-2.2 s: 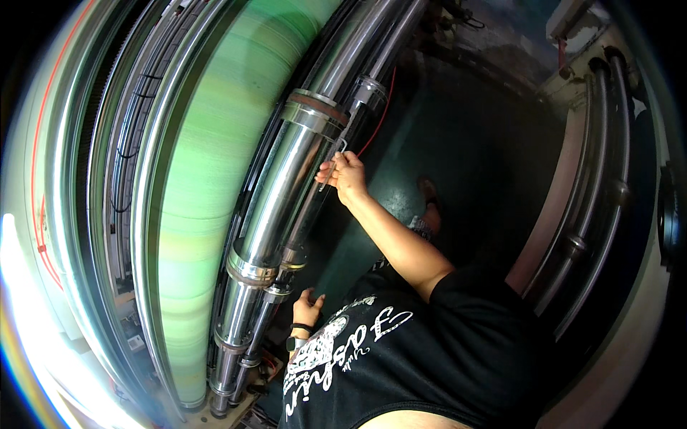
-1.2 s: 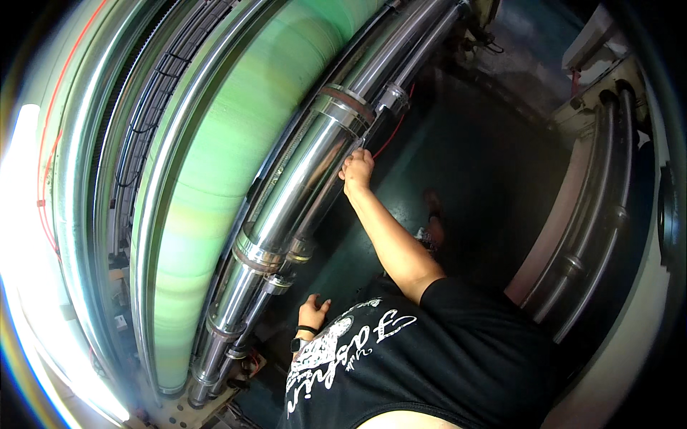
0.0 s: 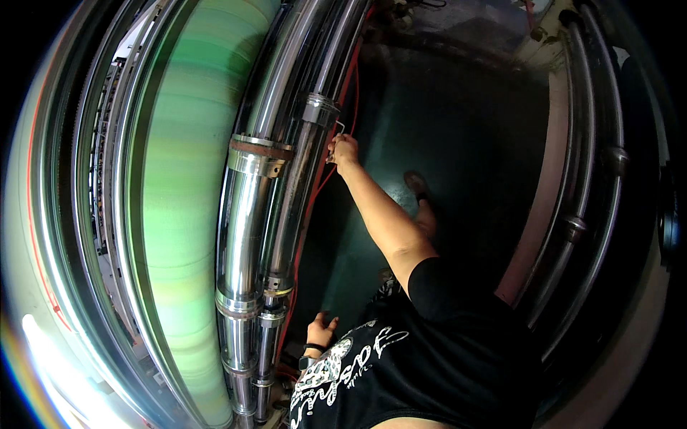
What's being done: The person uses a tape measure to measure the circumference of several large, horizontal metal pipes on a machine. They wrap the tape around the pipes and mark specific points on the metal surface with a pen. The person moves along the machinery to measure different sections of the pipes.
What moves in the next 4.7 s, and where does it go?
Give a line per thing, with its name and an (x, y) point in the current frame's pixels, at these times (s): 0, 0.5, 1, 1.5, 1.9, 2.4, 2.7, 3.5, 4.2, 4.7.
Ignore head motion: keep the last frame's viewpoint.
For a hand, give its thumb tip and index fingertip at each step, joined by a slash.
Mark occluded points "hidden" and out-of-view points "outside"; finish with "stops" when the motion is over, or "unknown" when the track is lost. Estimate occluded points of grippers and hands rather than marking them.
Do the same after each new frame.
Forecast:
L-shaped metal hex key: (338, 132) (338, 133) (338, 134) (337, 129) (336, 133) (335, 138) (330, 155) (327, 251) (326, 307) (324, 379)
teal tape measure with white blade: hidden hidden hidden hidden hidden hidden hidden (344, 320) (377, 330) (357, 383)
left hand: (338, 319)/(327, 313) (343, 316)/(333, 310) (342, 312)/(332, 305) (343, 310)/(334, 304) (345, 314)/(335, 309) (346, 300)/(337, 294) (350, 307)/(341, 302) (333, 293)/(316, 285) (351, 323)/(358, 316) (352, 383)/(356, 380)
right hand: (338, 133)/(333, 140) (337, 133)/(333, 141) (336, 135)/(332, 143) (339, 130)/(340, 135) (338, 135)/(338, 139) (332, 140)/(333, 145) (324, 160)/(324, 167) (317, 248)/(328, 257) (322, 311)/(329, 310) (326, 382)/(331, 380)

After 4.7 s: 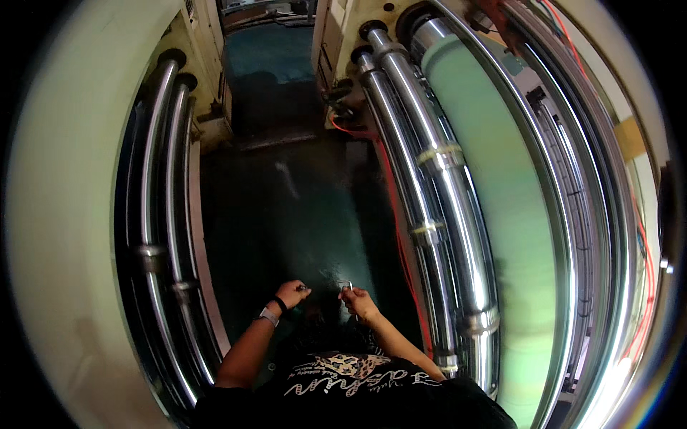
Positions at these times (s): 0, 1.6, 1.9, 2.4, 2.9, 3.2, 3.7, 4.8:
L-shaped metal hex key: (351, 292) outside (294, 15) (332, 31) (368, 18) (362, 24) (418, 36) hidden
teal tape measure with white blade: (301, 290) hidden hidden hidden hidden outside (434, 17) (461, 34)
left hand: (309, 290)/(305, 290) (247, 2)/(242, 7) outside/(256, 1) outside outside outside/(419, 3) (436, 17)/(437, 24) (462, 35)/(463, 42)
right hand: (345, 288)/(342, 297) outside/(280, 2) (292, 15)/(293, 18) (327, 31)/(328, 32) (371, 17)/(369, 17) (365, 24)/(363, 23) (421, 37)/(420, 37) (416, 54)/(413, 55)

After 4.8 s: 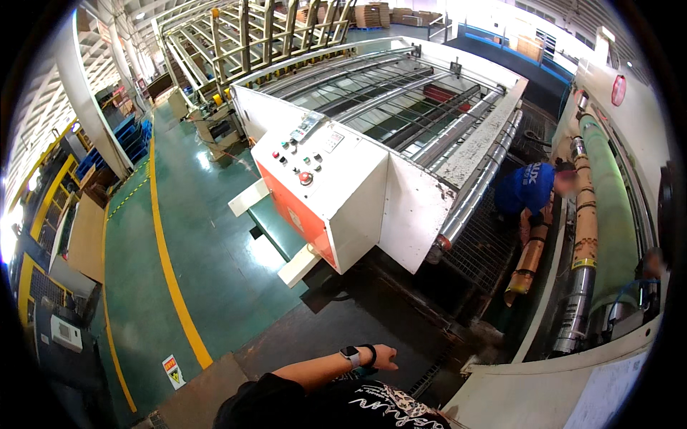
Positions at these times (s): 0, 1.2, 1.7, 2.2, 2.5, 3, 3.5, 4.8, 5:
teal tape measure with white blade: (365, 370) (375, 353) (377, 347) outside outside outside hidden (589, 409) (604, 385)
left hand: (396, 369)/(390, 358) (404, 360)/(403, 359) (408, 358)/(405, 355) outside outside outside unknown
right hand: (437, 396)/(435, 399) (432, 422)/(421, 426) (409, 406)/(403, 407) outside outside unknown

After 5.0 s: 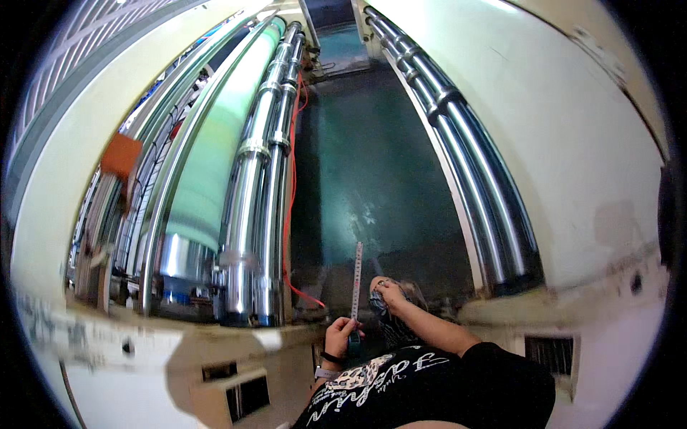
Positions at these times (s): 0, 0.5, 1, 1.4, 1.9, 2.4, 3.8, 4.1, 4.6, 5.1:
teal tape measure with white blade: (355, 300) (334, 160) (332, 98) (312, 71) (299, 74) stops
left hand: (353, 320)/(357, 324) (335, 176)/(337, 179) (326, 111)/(326, 115) (307, 85)/(306, 87) (298, 82)/(299, 84) (293, 88)/(293, 90) stops
right hand: (374, 286)/(376, 292) (332, 166)/(331, 174) (329, 93)/(332, 94) (311, 67)/(315, 67) (297, 74)/(300, 74) (302, 69)/(304, 74) stops

